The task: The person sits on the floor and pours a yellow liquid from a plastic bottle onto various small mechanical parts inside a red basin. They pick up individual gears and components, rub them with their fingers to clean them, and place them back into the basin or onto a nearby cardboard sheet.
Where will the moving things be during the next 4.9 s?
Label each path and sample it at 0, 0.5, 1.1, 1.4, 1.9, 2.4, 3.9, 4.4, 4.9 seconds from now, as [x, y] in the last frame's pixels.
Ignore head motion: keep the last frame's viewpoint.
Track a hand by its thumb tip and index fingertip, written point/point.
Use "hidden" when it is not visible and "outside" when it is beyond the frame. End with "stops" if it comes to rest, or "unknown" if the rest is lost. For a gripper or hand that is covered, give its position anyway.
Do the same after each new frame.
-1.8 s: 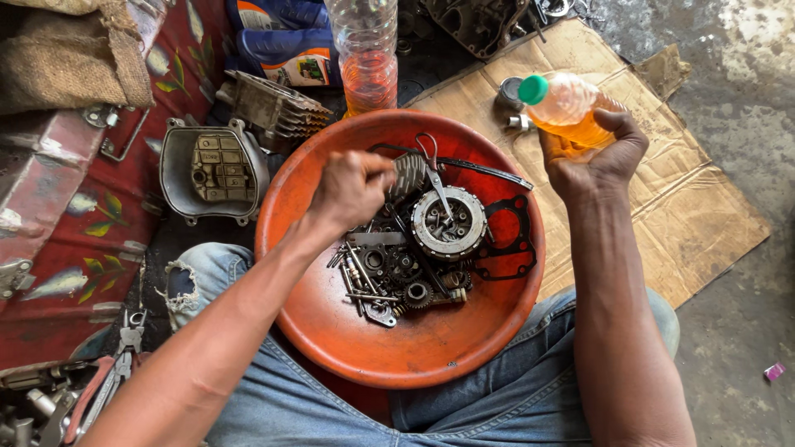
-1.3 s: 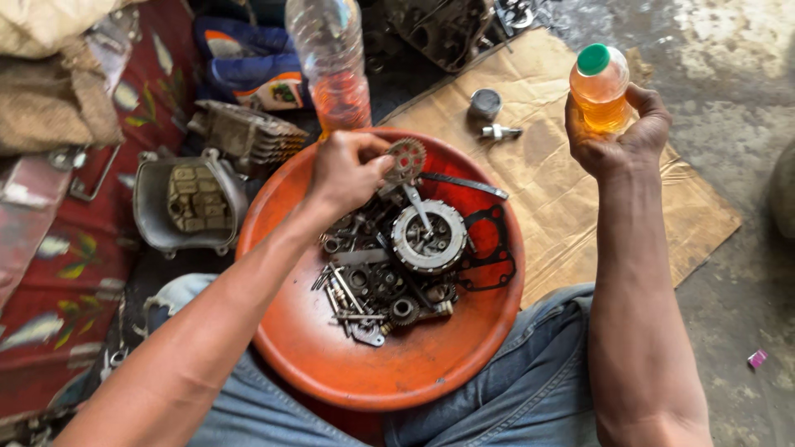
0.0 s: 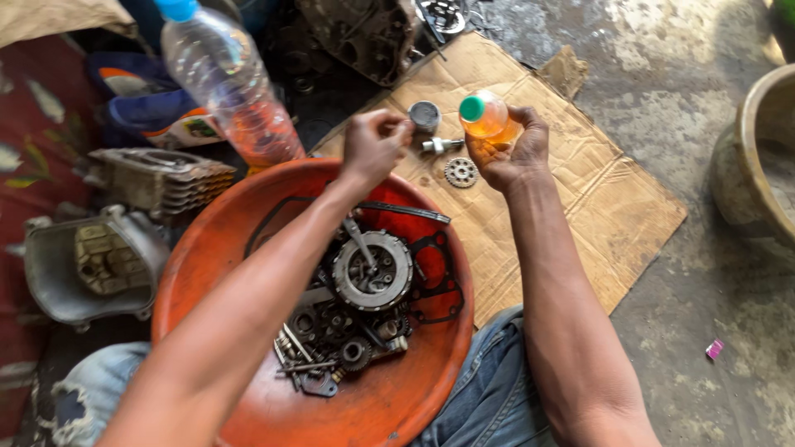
green-capped plastic bottle of yellow liquid: [489, 122] [433, 149] [402, 183] [399, 183] [383, 199] [351, 226] stops
small metal rocker arm: hidden hidden hidden hidden [292, 268] [291, 268] [296, 288] [294, 287] [299, 292]
left hand: [408, 126]/[409, 129] [272, 249]/[277, 238] [293, 255]/[285, 252] [280, 260]/[290, 244] [284, 268]/[285, 249] [284, 263]/[284, 249] [293, 277]/[309, 262] [300, 269]/[316, 277] [312, 289]/[308, 276]
right hand: [513, 106]/[485, 108] [451, 131]/[419, 134] [414, 168]/[397, 176] [413, 168]/[394, 176] [385, 227]/[381, 171] [354, 271]/[336, 215] [349, 272]/[332, 215] [347, 276]/[333, 213] [348, 278]/[334, 208]

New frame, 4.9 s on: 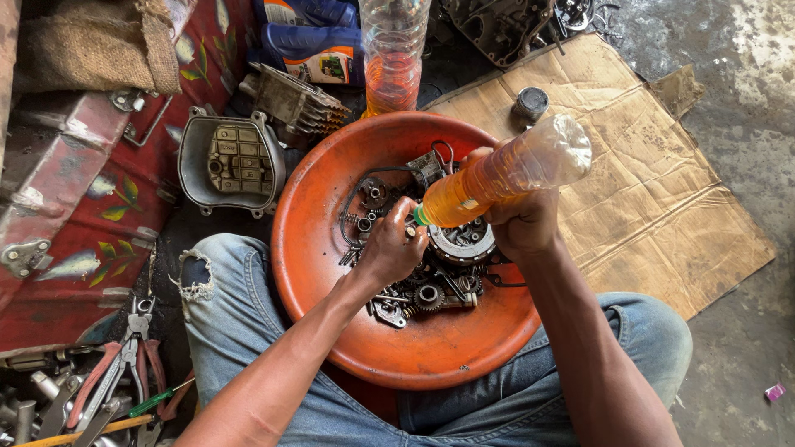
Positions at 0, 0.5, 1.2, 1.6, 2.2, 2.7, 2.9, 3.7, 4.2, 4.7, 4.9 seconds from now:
green-capped plastic bottle of yellow liquid: [506, 173] [510, 172] [512, 167] [518, 165] [560, 141] [610, 128] [621, 129] [626, 164] [624, 160] [615, 151] [597, 156]
small metal rocker arm: [410, 230] [413, 233] [410, 229] [413, 220] [413, 183] [395, 199] [409, 188] [510, 157] [563, 141] stops
left hand: [423, 230]/[421, 218] [407, 212]/[426, 209] [412, 216]/[426, 206] [419, 208]/[429, 209] [424, 179]/[430, 179] [406, 213]/[406, 196] [412, 213]/[419, 196] [564, 155]/[581, 153] [562, 134]/[553, 138] [399, 237]/[401, 228] [399, 281]/[404, 251]
right hand: [487, 218]/[493, 153] [491, 218]/[498, 151] [497, 212]/[498, 151] [504, 205]/[507, 144] [583, 145]/[574, 117] [649, 119]/[615, 100] [660, 116]/[619, 109] [655, 156]/[638, 144] [658, 151]/[621, 144] [648, 142]/[610, 136] [632, 144]/[601, 137]

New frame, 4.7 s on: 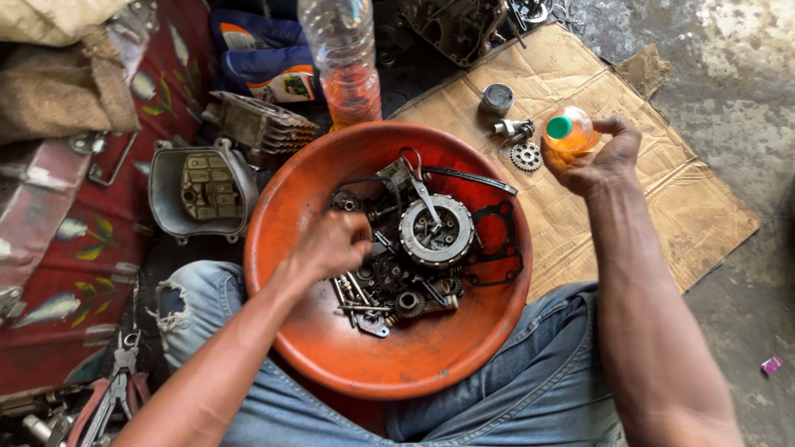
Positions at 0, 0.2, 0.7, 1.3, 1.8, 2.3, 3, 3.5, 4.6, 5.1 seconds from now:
green-capped plastic bottle of yellow liquid: [569, 133] [550, 141] [531, 160] [504, 163] [492, 160] [431, 182] [420, 193] [425, 194] [433, 189] [435, 191]
small ring-shaped metal plate: hidden hidden hidden [343, 237] [346, 260] [366, 263] [366, 260] [357, 245] [378, 249] [379, 257]
left hand: [365, 247]/[367, 238] [373, 290]/[375, 259] [364, 278]/[376, 252] [347, 236]/[343, 222] [351, 228]/[358, 234] [371, 238]/[376, 243] [356, 221]/[374, 245] [368, 235]/[371, 247] [378, 252]/[384, 225] [364, 230]/[384, 236]
right hand: [597, 121]/[564, 119] [579, 125]/[552, 121] [563, 143]/[532, 131] [525, 150]/[495, 148] [505, 158]/[488, 142] [397, 210]/[414, 174] [385, 222]/[403, 187] [392, 227]/[409, 181] [401, 217]/[421, 178] [406, 218]/[425, 174]

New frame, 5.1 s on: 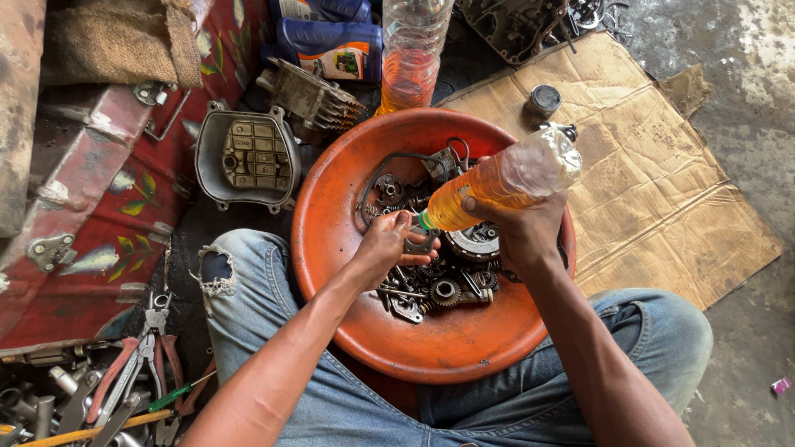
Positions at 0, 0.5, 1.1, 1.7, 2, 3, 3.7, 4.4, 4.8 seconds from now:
small ring-shaped metal plate: [417, 241] [404, 237] [399, 237] [398, 237] [405, 246] [406, 237] [413, 241] [395, 238] [408, 240]
left hand: [408, 212]/[424, 221] [420, 229]/[409, 214] [414, 214]/[411, 227] [394, 201]/[423, 220] [409, 209]/[432, 218] [397, 205]/[412, 221] [405, 215]/[420, 210] [412, 204]/[409, 212] [407, 206]/[434, 211]
right hand: [469, 203]/[493, 162] [470, 204]/[498, 159] [472, 200]/[493, 162] [483, 192]/[507, 154] [483, 191]/[507, 153] [473, 200]/[498, 159] [480, 196]/[504, 157] stops

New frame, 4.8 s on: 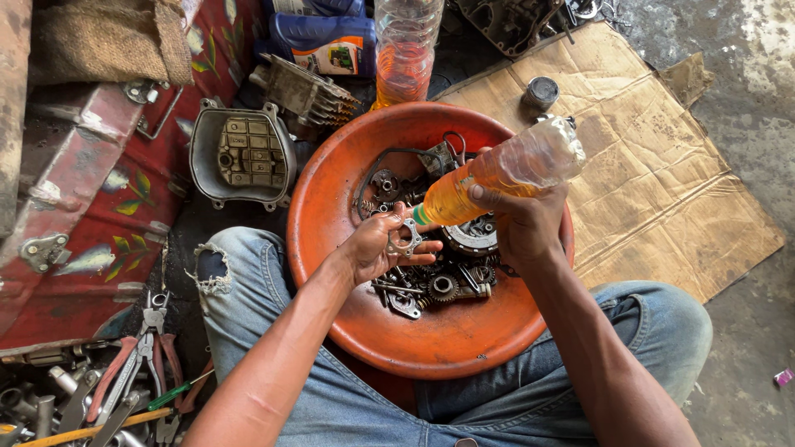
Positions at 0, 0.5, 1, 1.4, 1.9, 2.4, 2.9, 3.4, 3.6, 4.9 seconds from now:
green-capped plastic bottle of yellow liquid: [501, 173] [495, 176] [494, 177] [491, 178] [494, 178] [497, 174] [500, 172] [513, 168] [533, 160] [570, 137]
small ring-shaped metal plate: [404, 237] [392, 235] [391, 240] [385, 232] [393, 224] [390, 223] [388, 222] [410, 201] [405, 203] [384, 195]
left hand: [403, 203]/[430, 208] [394, 196]/[408, 222] [395, 199]/[398, 219] [402, 193]/[392, 218] [408, 212]/[412, 224] [395, 201]/[400, 200] [408, 217]/[409, 205] [404, 197]/[410, 194] [415, 199]/[417, 190] [377, 202]/[391, 189]
right hand: [476, 192]/[500, 152] [468, 198]/[489, 156] [465, 201]/[485, 158] [463, 201]/[483, 158] [462, 201]/[486, 157] [466, 198]/[489, 154] [474, 190]/[499, 150] [514, 160]/[520, 140] [554, 139]/[541, 134] [638, 112]/[576, 105]

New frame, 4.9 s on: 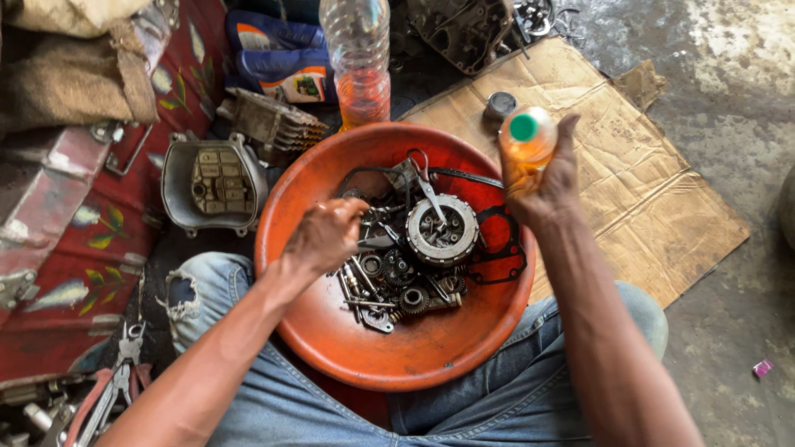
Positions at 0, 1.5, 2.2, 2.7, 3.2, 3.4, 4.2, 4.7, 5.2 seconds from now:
green-capped plastic bottle of yellow liquid: [527, 147] [586, 135] [532, 149] [532, 148] [529, 148] [526, 144] [524, 149] [521, 135] [464, 177]
small ring-shaped metal plate: [356, 214] [512, 144] hidden hidden hidden hidden hidden hidden hidden
chunky round metal gear assembly: [397, 267] [397, 267] [396, 261] [377, 236] [379, 217] [378, 206] [362, 215] [369, 241] [384, 250]
left hand: [350, 221]/[364, 207] [413, 182]/[411, 179] [407, 279]/[392, 247] [370, 255]/[368, 260] [363, 238]/[369, 235] [364, 233]/[369, 232] [369, 235]/[353, 241] [367, 232]/[362, 218] [372, 220]/[397, 227]
right hand: [584, 119]/[530, 116] [636, 105]/[591, 108] [566, 111]/[525, 127] [566, 109]/[528, 125] [560, 111]/[525, 126] [559, 110]/[526, 126] [555, 112]/[524, 127] [538, 113]/[520, 122] [425, 198]/[446, 171]

